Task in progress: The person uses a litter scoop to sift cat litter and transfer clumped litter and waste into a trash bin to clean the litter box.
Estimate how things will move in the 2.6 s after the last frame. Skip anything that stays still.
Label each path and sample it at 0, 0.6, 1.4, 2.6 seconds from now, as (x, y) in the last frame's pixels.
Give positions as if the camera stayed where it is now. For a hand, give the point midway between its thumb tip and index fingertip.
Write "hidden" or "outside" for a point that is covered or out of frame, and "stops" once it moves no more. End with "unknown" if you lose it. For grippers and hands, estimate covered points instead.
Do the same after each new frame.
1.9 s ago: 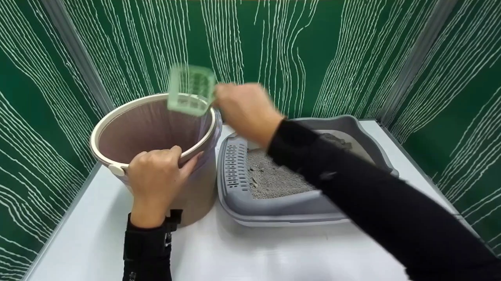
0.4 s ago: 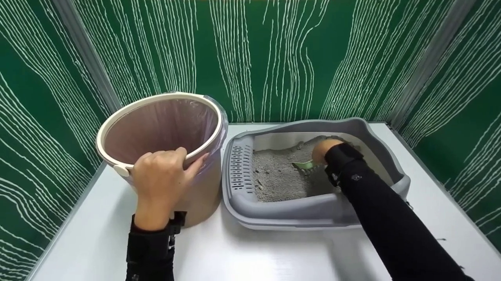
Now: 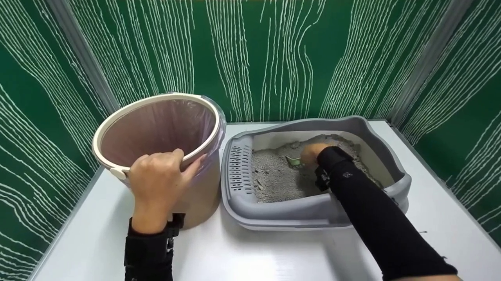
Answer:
green slotted litter scoop: hidden (293, 149) (302, 143) (295, 145)

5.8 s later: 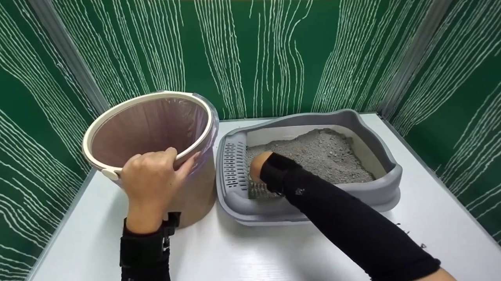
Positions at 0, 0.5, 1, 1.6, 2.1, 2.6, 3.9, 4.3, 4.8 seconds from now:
green slotted litter scoop: hidden (252, 162) (258, 154) (268, 142) (277, 133) (288, 110) (277, 121) stops

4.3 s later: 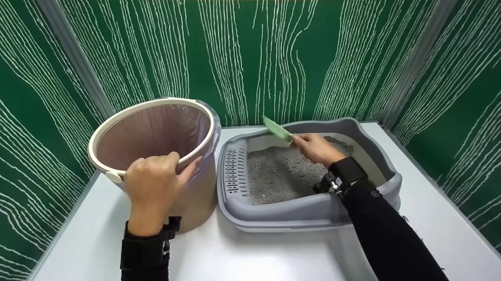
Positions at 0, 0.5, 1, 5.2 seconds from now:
green slotted litter scoop: (278, 130) (278, 129) (221, 94) hidden
right hand: (301, 141) (301, 140) (251, 107) unknown

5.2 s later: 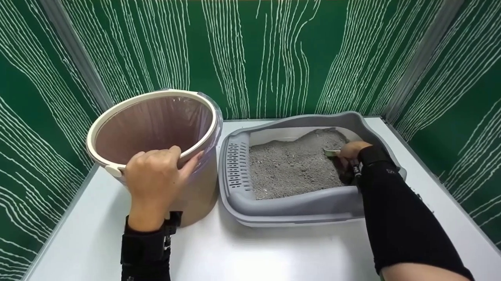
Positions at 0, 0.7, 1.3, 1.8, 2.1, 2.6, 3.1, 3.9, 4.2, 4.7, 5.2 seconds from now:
green slotted litter scoop: hidden (331, 139) (330, 138) (316, 141) (306, 141) (304, 139) (304, 142) (306, 128) (290, 110) (210, 96) (166, 122)

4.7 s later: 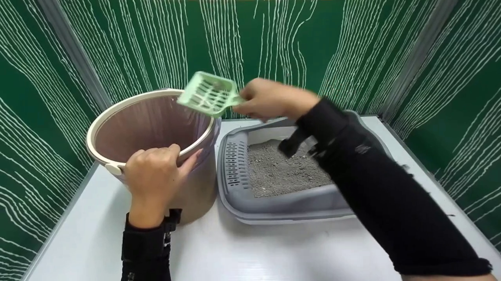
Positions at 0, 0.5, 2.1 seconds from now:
green slotted litter scoop: (209, 94) (166, 120) (305, 159)
right hand: (246, 113) (211, 114) unknown

